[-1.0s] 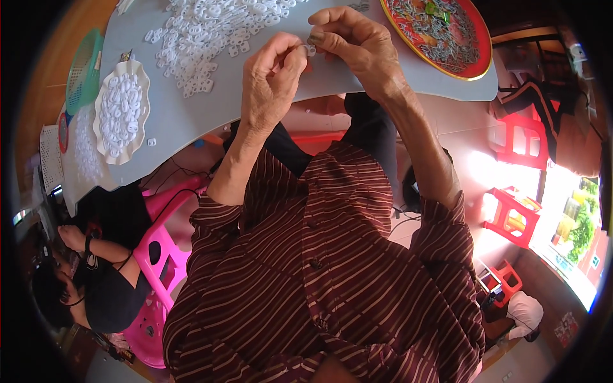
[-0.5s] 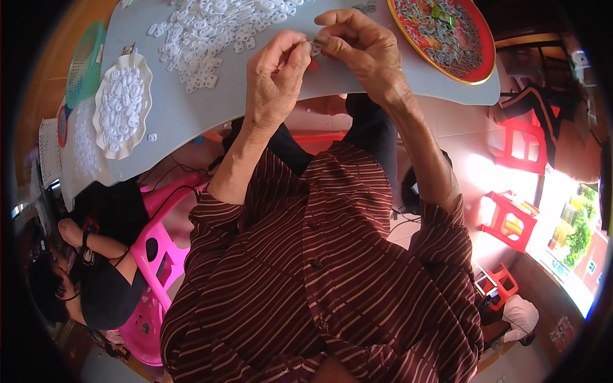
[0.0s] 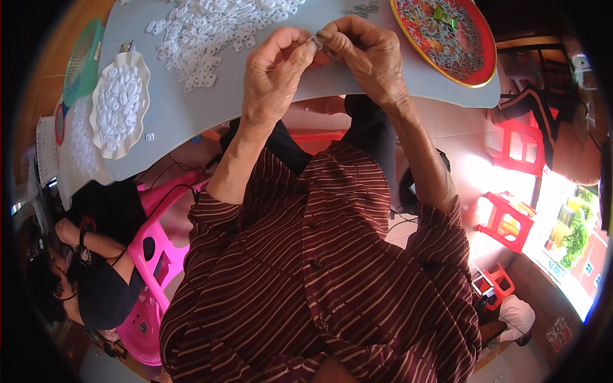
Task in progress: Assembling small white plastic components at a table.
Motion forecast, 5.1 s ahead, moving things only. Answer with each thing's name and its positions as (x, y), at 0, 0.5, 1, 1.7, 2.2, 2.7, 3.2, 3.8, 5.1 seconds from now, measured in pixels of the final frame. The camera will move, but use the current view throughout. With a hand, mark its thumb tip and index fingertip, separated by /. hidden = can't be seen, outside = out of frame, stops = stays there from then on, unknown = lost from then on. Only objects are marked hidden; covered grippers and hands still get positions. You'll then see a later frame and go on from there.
small white plastic component: (315, 42) (315, 42) (316, 41) (328, 38) (327, 37) (330, 34) (329, 38) (327, 43) (329, 28)
left hand: (312, 44)/(316, 43) (308, 46)/(311, 43) (310, 46)/(312, 45) (280, 20)/(282, 6) (291, 26)/(294, 15) (316, 41)/(323, 29) (314, 36)/(324, 22) (312, 28)/(315, 26) (321, 23)/(314, 33)
right hand: (323, 36)/(322, 38) (322, 29)/(322, 39) (320, 38)/(322, 44) (326, 42)/(326, 41) (326, 42)/(324, 41) (336, 31)/(333, 32) (333, 34)/(331, 32) (336, 35)/(332, 32) (329, 41)/(337, 22)

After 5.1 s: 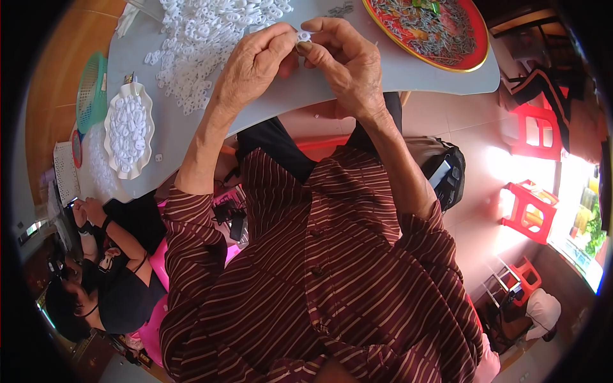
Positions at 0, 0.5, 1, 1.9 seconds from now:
white square plastic plate with holes: (298, 41) (302, 47) (303, 55) hidden
left hand: (293, 35)/(292, 45) (289, 39)/(290, 38) (291, 47)/(293, 46) (288, 57)/(292, 75)
right hand: (305, 50)/(310, 30) (296, 61)/(304, 40) (297, 66)/(309, 51) outside

